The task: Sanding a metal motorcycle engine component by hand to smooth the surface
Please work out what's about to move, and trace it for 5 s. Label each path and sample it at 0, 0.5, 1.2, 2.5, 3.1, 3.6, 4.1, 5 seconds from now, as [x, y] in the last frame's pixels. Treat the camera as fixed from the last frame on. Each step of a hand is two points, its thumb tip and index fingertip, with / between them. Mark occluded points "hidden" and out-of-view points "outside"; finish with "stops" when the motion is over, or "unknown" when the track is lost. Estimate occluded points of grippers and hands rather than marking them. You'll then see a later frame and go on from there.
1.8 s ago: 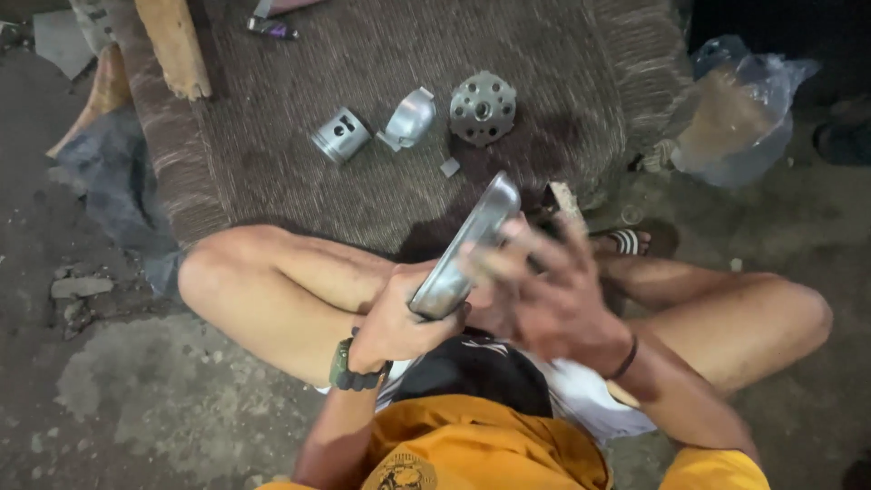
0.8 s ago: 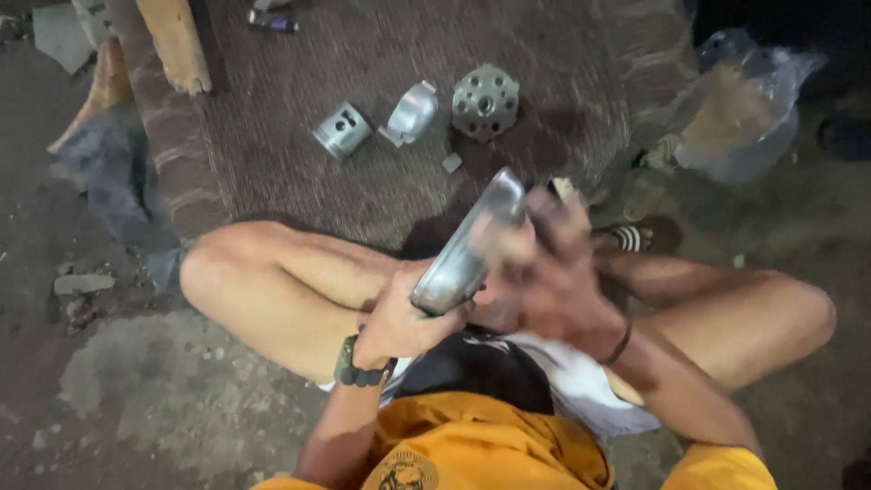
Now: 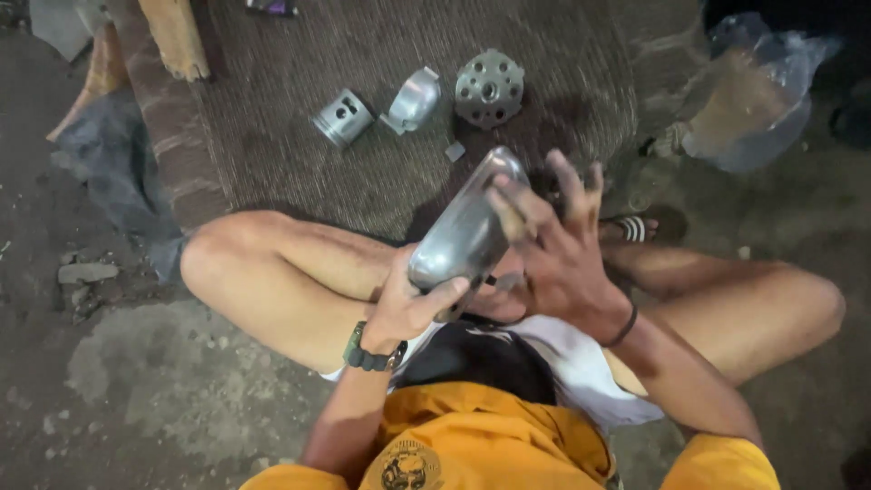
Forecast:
oblong silver metal engine cover: [467, 225] [463, 225] [468, 226] [452, 220] [452, 219] [453, 216] [462, 222] [449, 221]
left hand: [470, 284]/[464, 287] [422, 226]/[444, 231] [405, 228]/[440, 226] [382, 221]/[419, 215] [377, 206]/[429, 201] [387, 205]/[430, 204] [397, 218]/[428, 215] [389, 214]/[421, 210]
right hand: [487, 292]/[479, 197] [461, 284]/[462, 222] [466, 330]/[447, 269] [493, 288]/[485, 212] [479, 305]/[465, 250] [479, 301]/[473, 218] [462, 321]/[443, 274] [477, 284]/[480, 205]

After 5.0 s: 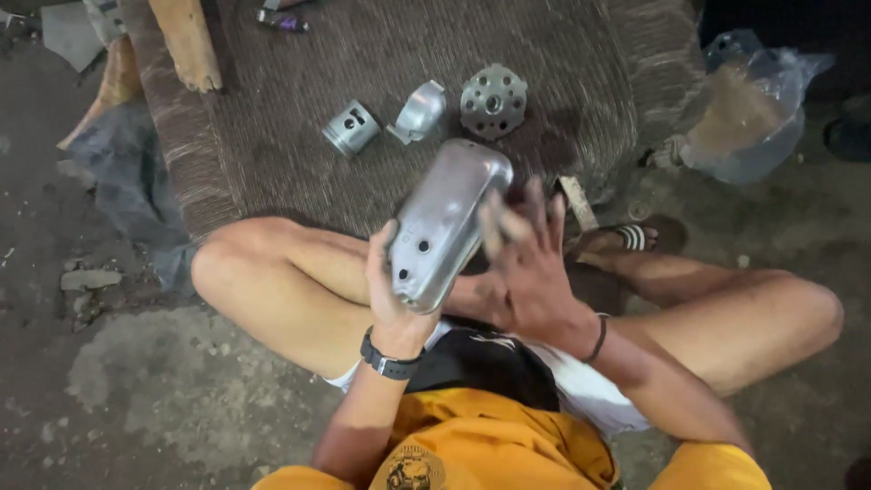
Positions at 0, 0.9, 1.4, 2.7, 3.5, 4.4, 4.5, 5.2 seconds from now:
oblong silver metal engine cover: [448, 225] [449, 223] [452, 223] [460, 218] [465, 206] [469, 220] [467, 220] [455, 223]
left hand: [388, 218]/[420, 214] [390, 218]/[424, 207] [397, 220]/[436, 219] [406, 210]/[439, 214] [406, 204]/[458, 212] [413, 199]/[454, 218] [414, 201]/[441, 213] [409, 209]/[435, 214]
right hand: [477, 285]/[479, 208] [485, 258]/[494, 169] [442, 327]/[446, 244] [475, 288]/[461, 229] [444, 344]/[428, 280] [461, 325]/[445, 269] [488, 287]/[477, 220] [480, 268]/[482, 194]

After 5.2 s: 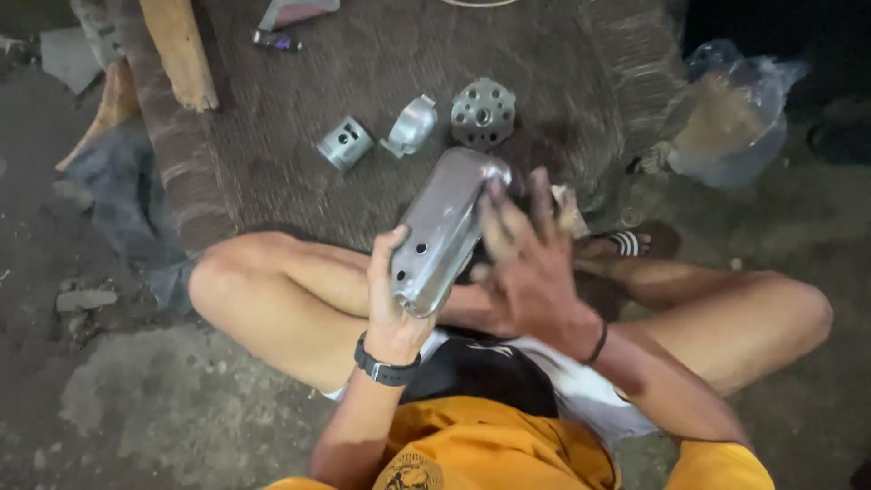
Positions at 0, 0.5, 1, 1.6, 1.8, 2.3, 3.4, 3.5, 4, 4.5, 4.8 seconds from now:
oblong silver metal engine cover: [448, 231] [449, 225] [446, 229] [439, 217] [423, 229] [412, 236] [424, 239] [426, 244] [427, 247] [437, 237] [439, 241]
left hand: [403, 218]/[428, 223] [397, 217]/[420, 220] [397, 221]/[422, 227] [399, 229]/[420, 229] [389, 246]/[404, 244] [356, 257]/[398, 232] [359, 257]/[409, 259] [366, 262]/[411, 236] [428, 302]/[422, 252] [447, 305]/[440, 253] [453, 305]/[451, 294]
right hand: [472, 274]/[474, 203] [459, 312]/[441, 274] [453, 331]/[436, 281] [463, 317]/[442, 257] [459, 327]/[429, 260] [442, 331]/[420, 244] [440, 337]/[411, 274] [458, 282]/[438, 200] [460, 272]/[430, 227] [455, 326]/[431, 269] [447, 308]/[430, 246]

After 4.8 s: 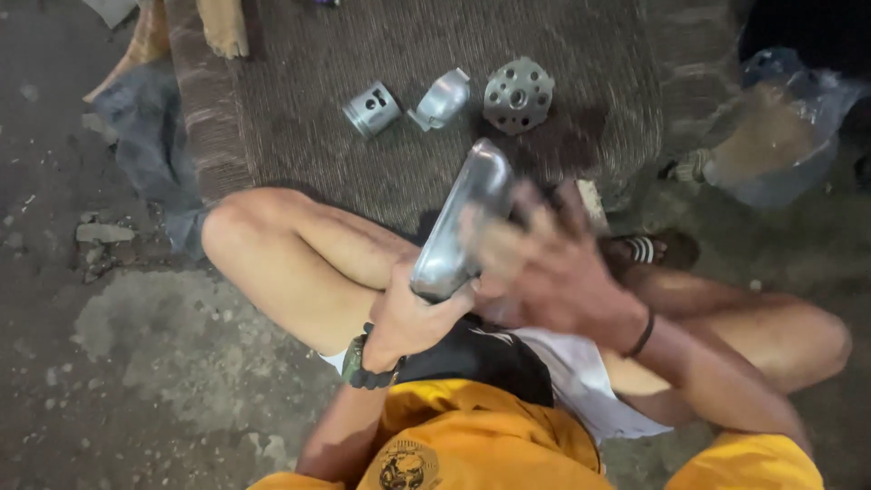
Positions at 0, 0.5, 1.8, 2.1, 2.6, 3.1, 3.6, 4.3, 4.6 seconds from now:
oblong silver metal engine cover: [463, 223] [475, 223] [478, 228] [476, 221] [480, 229] stops
left hand: [469, 291]/[469, 280] [474, 295]/[481, 252] [481, 291]/[484, 267] [493, 289]/[475, 283] [486, 286]/[472, 260] [421, 252]/[449, 235] [414, 250]/[448, 231] [411, 250]/[454, 235] [433, 247]/[446, 243]
right hand: [461, 293]/[453, 228] [481, 349]/[452, 270] [497, 266]/[497, 212] [475, 314]/[469, 242] [512, 263]/[478, 212] [511, 251]/[503, 175] [503, 264]/[487, 187] [469, 337]/[453, 271] [493, 320]/[458, 279]

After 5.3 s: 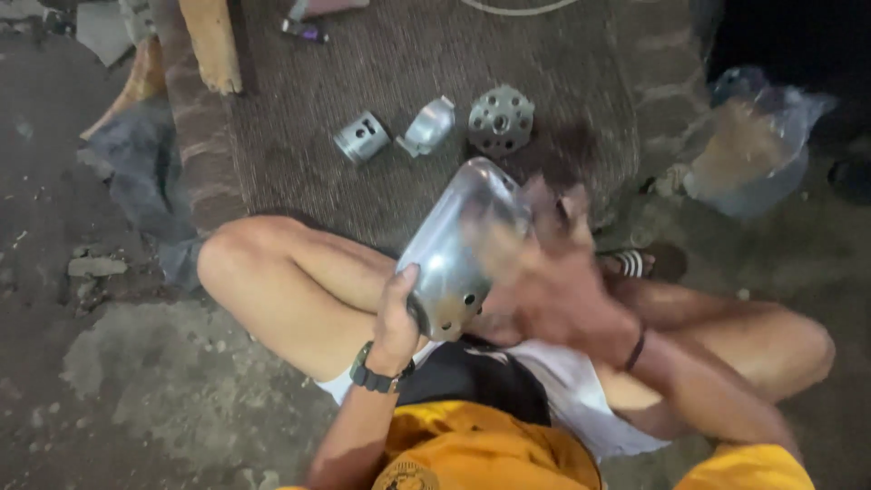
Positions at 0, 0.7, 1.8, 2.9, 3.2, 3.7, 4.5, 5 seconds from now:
left hand: [406, 274]/[432, 263] [456, 306]/[456, 276] [414, 272]/[445, 258] [394, 258]/[429, 251] [401, 260]/[439, 250] [401, 255]/[442, 244] [403, 261]/[437, 265] [402, 261]/[436, 259]
right hand: [491, 287]/[465, 237] [473, 293]/[453, 220] [491, 275]/[486, 235] [458, 317]/[447, 250] [476, 303]/[464, 227] [476, 321]/[455, 275] [457, 334]/[439, 293] [458, 346]/[442, 281]

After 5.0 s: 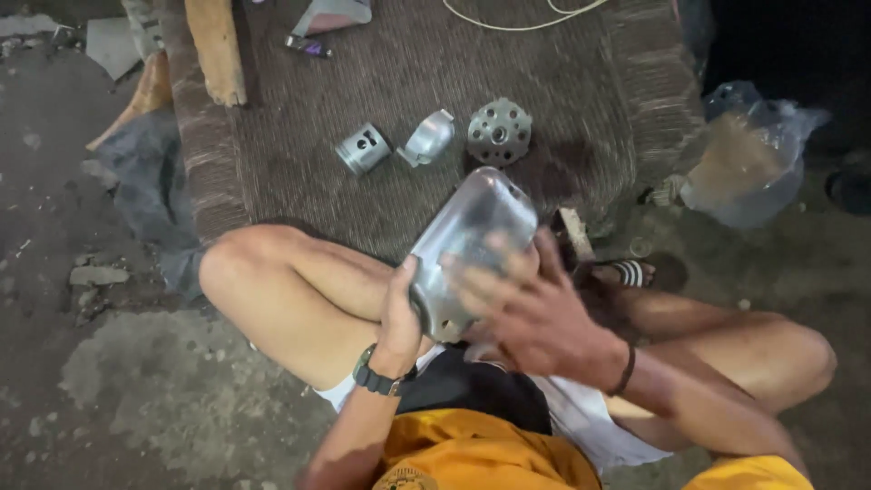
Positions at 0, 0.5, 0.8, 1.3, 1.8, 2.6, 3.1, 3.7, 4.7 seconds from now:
left hand: [408, 263]/[442, 262] [410, 260]/[446, 247] [410, 258]/[449, 251] [409, 259]/[448, 249] [407, 260]/[454, 240] [401, 263]/[438, 251] [406, 259]/[447, 238] [409, 259]/[448, 243] [416, 271]/[438, 262]
right hand: [463, 349]/[448, 283] [470, 336]/[461, 243] [469, 317]/[448, 273] [471, 320]/[470, 231] [492, 286]/[484, 209] [494, 286]/[486, 207] [486, 289]/[469, 233] [476, 305]/[473, 221] [478, 310]/[471, 216]

